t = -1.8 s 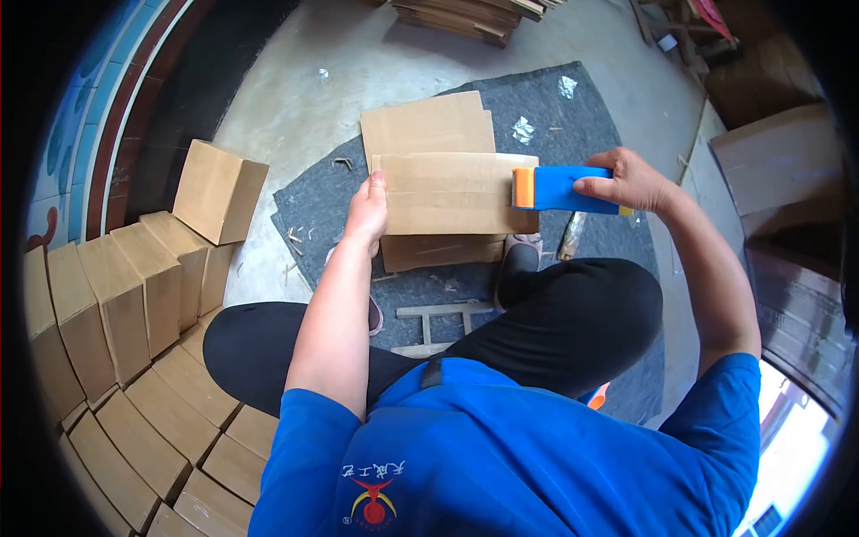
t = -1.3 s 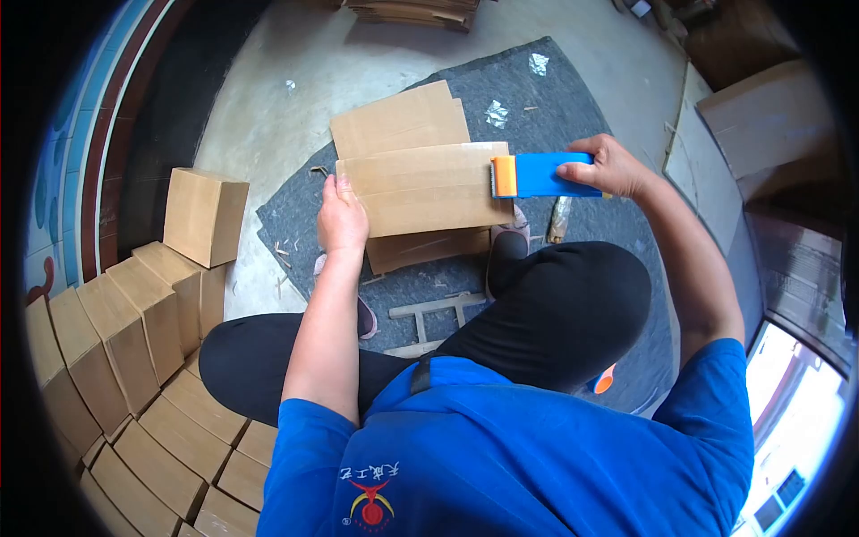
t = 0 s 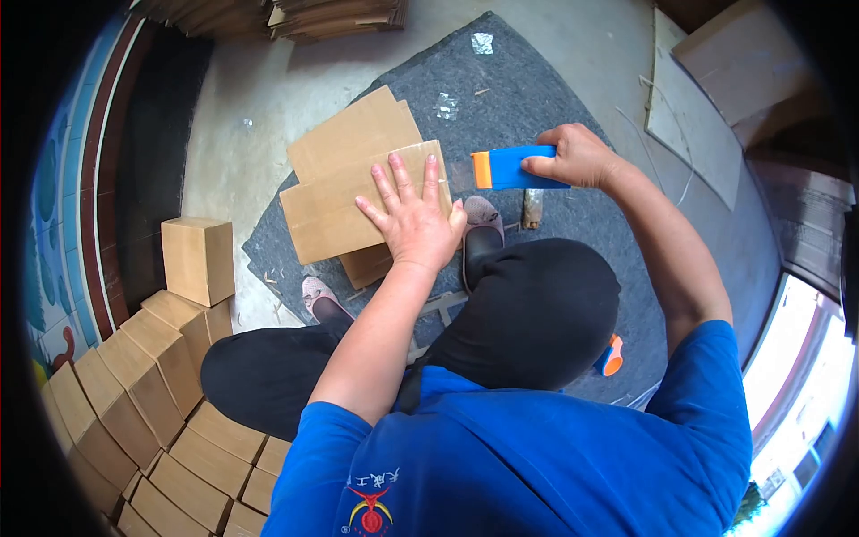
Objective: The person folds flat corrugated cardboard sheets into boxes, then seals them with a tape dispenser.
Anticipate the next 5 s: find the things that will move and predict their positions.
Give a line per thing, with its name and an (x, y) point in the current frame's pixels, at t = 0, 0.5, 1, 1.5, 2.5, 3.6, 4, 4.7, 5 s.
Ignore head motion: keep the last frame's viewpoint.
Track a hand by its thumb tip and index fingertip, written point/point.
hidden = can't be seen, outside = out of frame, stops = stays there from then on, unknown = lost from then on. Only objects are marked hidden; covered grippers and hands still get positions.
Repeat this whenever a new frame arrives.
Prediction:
blue and orange tape dispenser: (518, 168) (520, 188) (503, 158) (491, 173) (349, 184) (217, 267) (195, 259) (258, 224) (288, 295)
brown cardboard box: (365, 201) (368, 201) (364, 201) (369, 194) (245, 182) (172, 255) (170, 274) stops
left hand: (456, 205)/(431, 155) (448, 220)/(429, 156) (425, 211)/(416, 158) (265, 252)/(291, 245) (167, 236)/(168, 215) (192, 291)/(173, 298) (196, 315)/(183, 324) (170, 303)/(169, 290) (231, 207)/(235, 193)
right hand: (527, 166)/(545, 160) (464, 210)/(457, 159) (481, 183)/(445, 146) (478, 200)/(432, 158) (325, 190)/(318, 151) (206, 273)/(205, 239) (189, 261)/(177, 234) (249, 231)/(250, 196) (305, 319)/(284, 274)

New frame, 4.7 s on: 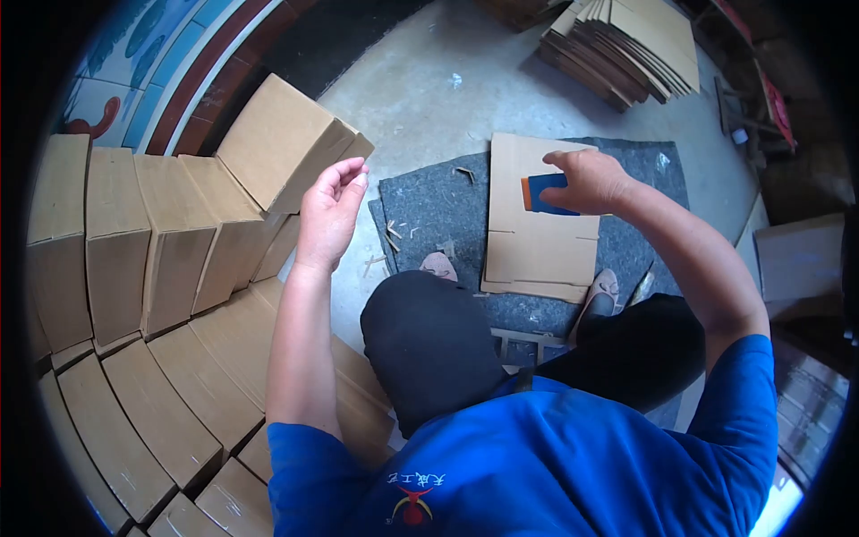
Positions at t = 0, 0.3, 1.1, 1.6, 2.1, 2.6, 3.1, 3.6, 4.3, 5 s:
blue and orange tape dispenser: (553, 195) (660, 286) (686, 283) (667, 286) (651, 287) (670, 296) (638, 310) (635, 308) (639, 311) (651, 293)
brown cardboard box: (541, 222) (541, 222) (539, 206) (632, 242) (624, 258) (633, 257) (585, 239) (583, 242) (576, 239) (574, 239)
left hand: (364, 177)/(365, 162) (543, 159)/(532, 148) (506, 256)/(480, 262) (622, 290)/(605, 278) (634, 286)/(621, 290) (633, 272)/(613, 278) (562, 217)/(544, 217) (605, 288)/(602, 272) (593, 232)/(599, 196) (602, 232)/(574, 194)
right hand: (551, 195)/(551, 164) (659, 308)/(669, 271) (688, 307)/(694, 278) (669, 254)/(665, 255) (639, 263)/(646, 259) (667, 271)/(664, 265) (623, 295)/(624, 284) (616, 293)/(619, 285) (621, 293)/(624, 288) (591, 283)/(609, 243)

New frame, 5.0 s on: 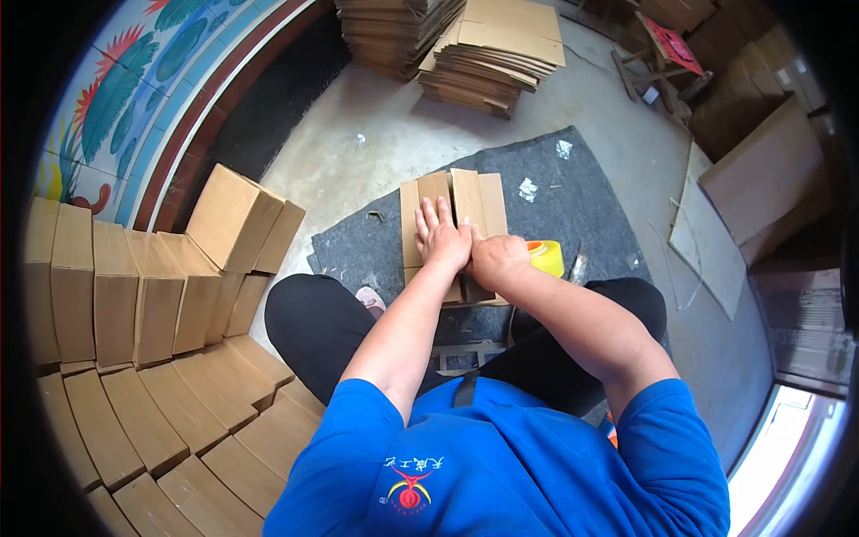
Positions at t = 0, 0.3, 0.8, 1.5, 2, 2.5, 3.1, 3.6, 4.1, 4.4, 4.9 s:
blue and orange tape dispenser: (540, 258) (524, 253) (519, 189) (536, 276) (533, 270) (537, 268) (550, 166) (510, 174) (488, 183) (465, 184) (486, 183)
left hand: (468, 219)/(436, 196) (463, 227)/(447, 200) (463, 232)/(448, 203) (461, 197)/(449, 197) (460, 198)/(456, 171) (460, 235)/(454, 213) (455, 273)/(452, 271) (458, 215)/(460, 225) (428, 148)/(453, 167) (421, 176)/(424, 181) (405, 194)/(405, 198)
right hand: (466, 265)/(478, 226) (481, 246)/(494, 226) (465, 197)/(472, 176) (476, 309)/(477, 248) (480, 302)/(479, 244) (481, 305)/(479, 248) (509, 190)/(524, 172) (528, 168)/(531, 162) (503, 178)/(508, 169) (474, 178)/(485, 173) (490, 173)/(501, 170)

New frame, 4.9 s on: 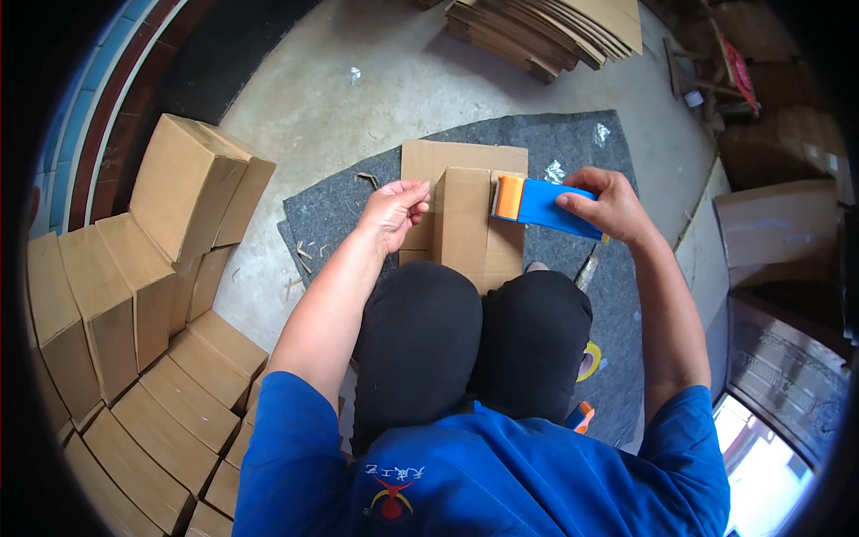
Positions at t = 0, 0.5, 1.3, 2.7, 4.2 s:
blue and orange tape dispenser: (548, 205) (550, 205) (576, 212) (608, 219) (547, 326)
brown cardboard box: (481, 226) (480, 225) (476, 233) (476, 233) (474, 242)
left hand: (425, 183)/(423, 187) (437, 198)/(420, 181) (501, 171)/(487, 173) (492, 149)/(483, 153) (429, 284)/(434, 286)
right hand: (560, 200)/(568, 191) (563, 201)/(569, 192) (590, 209)/(591, 199) (631, 222)/(627, 211) (560, 328)/(562, 307)

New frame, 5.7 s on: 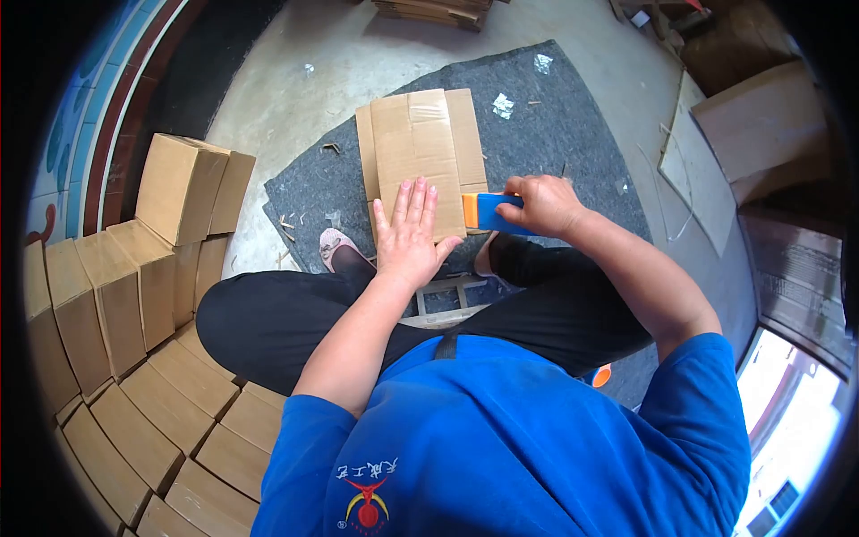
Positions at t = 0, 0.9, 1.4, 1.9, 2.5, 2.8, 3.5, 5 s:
blue and orange tape dispenser: (499, 212) (430, 270) (578, 174) (533, 152) (475, 210) (449, 180) (406, 180) (552, 163)
brown cardboard box: (417, 168) (421, 170) (441, 166) (415, 182) (415, 182) (415, 182) (415, 182) (446, 169)
left hand: (457, 239)/(431, 187) (417, 108)/(395, 86) (368, 154)/(360, 169) (410, 140)/(436, 149) (422, 189)/(435, 189) (335, 174)/(339, 178) (365, 176)/(366, 183) (383, 169)/(357, 146)
right hand: (503, 210)/(514, 198) (426, 277)/(436, 260) (534, 183)/(534, 179) (550, 147)/(544, 124) (488, 198)/(490, 182) (449, 164)/(464, 148) (410, 165)/(431, 162) (555, 155)/(553, 148)

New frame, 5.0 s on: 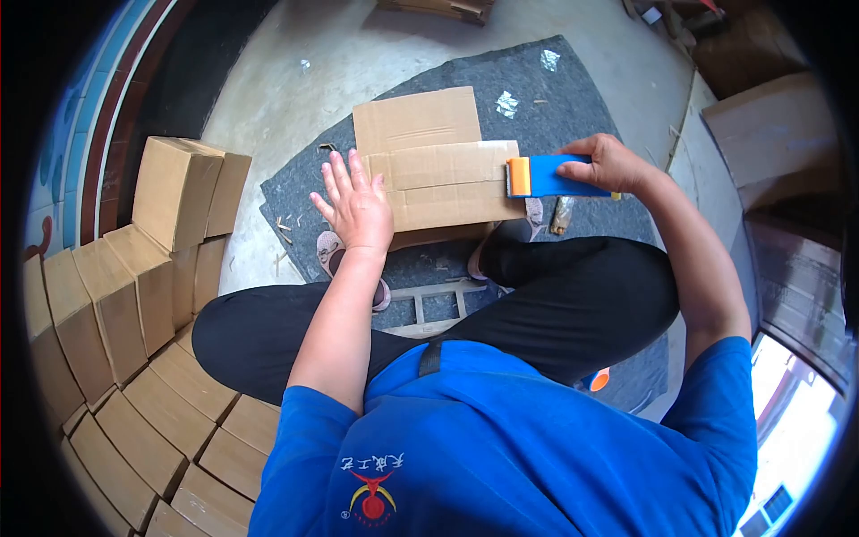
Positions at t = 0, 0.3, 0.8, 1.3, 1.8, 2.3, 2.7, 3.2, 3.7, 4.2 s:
blue and orange tape dispenser: (557, 176) (558, 176) (564, 174) (564, 177) (626, 190) (555, 183) (563, 193) (563, 153) (559, 164) (559, 164)
brown cardboard box: (443, 185) (441, 185) (447, 182) (453, 190) (452, 183) (462, 178) (462, 173) (483, 170) (455, 172) (424, 139)
left hand: (378, 178)/(350, 153) (482, 172)/(462, 135) (491, 170)/(477, 133) (537, 214)/(496, 157) (526, 212)/(505, 158) (531, 220)/(520, 158) (503, 213)/(513, 153) (506, 225)/(519, 179) (432, 219)/(407, 175) (346, 157)/(321, 123)
right hand: (560, 169)/(559, 159) (563, 169)/(560, 158) (571, 171)/(564, 154) (569, 172)/(564, 159) (630, 185)/(627, 175) (559, 182)/(562, 180) (523, 215)/(521, 170) (546, 175)/(550, 147) (502, 165)/(499, 130) (518, 56)/(498, 63)

